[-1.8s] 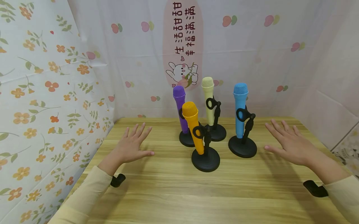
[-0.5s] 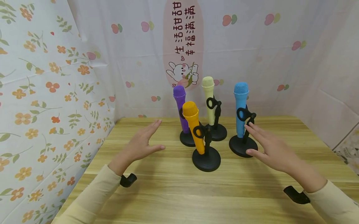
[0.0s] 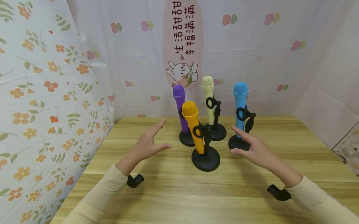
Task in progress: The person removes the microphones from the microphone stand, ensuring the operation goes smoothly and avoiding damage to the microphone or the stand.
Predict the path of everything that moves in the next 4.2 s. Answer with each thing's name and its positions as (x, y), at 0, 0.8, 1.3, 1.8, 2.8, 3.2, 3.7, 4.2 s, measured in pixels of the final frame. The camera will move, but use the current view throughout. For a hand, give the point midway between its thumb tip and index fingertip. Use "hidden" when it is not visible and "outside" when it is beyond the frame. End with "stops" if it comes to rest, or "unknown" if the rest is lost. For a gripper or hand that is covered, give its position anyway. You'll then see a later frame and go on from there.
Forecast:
left hand: (171, 132) (181, 129) (187, 125) (191, 122) (196, 119) stops
right hand: (234, 139) (217, 137) (211, 137) stops

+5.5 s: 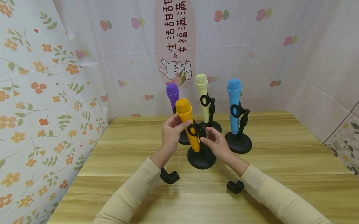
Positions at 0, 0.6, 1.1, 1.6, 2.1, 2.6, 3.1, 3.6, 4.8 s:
orange microphone: (189, 124) (188, 123) (188, 122) (187, 119) (186, 118) (186, 118) (185, 118) (184, 117) (182, 115)
left hand: (190, 116) (189, 114) (188, 113) (187, 111) (186, 110) (185, 109) (184, 109) (182, 108) (179, 106)

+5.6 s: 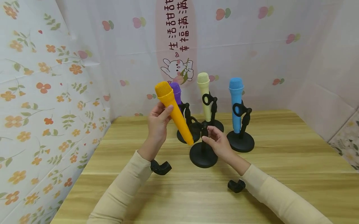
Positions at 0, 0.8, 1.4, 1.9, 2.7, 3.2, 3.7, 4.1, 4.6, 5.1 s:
orange microphone: (176, 113) (174, 117) (172, 124) (170, 129) (163, 138) (156, 145) (148, 150) (139, 152) (128, 159) (121, 165)
black microphone stand: (204, 142) (204, 142) (204, 142) (204, 142) (204, 142) (203, 142) (197, 140) (188, 139) (180, 135) (170, 132)
left hand: (172, 102) (170, 106) (168, 110) (167, 115) (163, 123) (156, 128) (146, 133) (139, 135) (128, 140) (121, 145)
right hand: (206, 134) (206, 134) (206, 134) (207, 134) (207, 134) (206, 133) (199, 130) (189, 128) (180, 124) (168, 121)

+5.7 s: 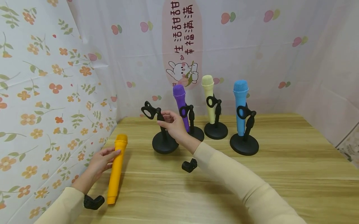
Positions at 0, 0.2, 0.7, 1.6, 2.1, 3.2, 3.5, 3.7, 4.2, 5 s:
orange microphone: (117, 168) (116, 169) (113, 171) (111, 174) (110, 175) (113, 175) stops
black microphone stand: (163, 130) (161, 129) (159, 128) stops
left hand: (119, 150) (119, 151) (118, 153) (119, 157) stops

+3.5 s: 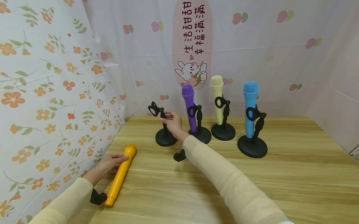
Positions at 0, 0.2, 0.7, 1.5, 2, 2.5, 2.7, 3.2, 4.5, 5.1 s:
left hand: (129, 158) (129, 158) (129, 158) (128, 157) (127, 157) (124, 150) (125, 148) (131, 141) (161, 133) (176, 127)
right hand: (163, 116) (163, 116) (163, 116) (163, 115) (163, 116) (166, 119) (168, 121) (173, 125) (194, 128) (205, 122)

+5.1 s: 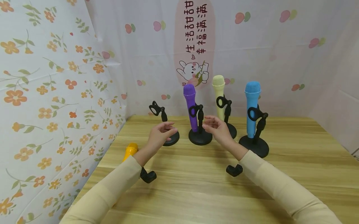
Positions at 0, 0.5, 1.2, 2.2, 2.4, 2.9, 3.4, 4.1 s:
left hand: (178, 127) (184, 118) (187, 106) (191, 97) (191, 97) stops
right hand: (206, 121) (209, 118) (208, 115) (204, 112) stops

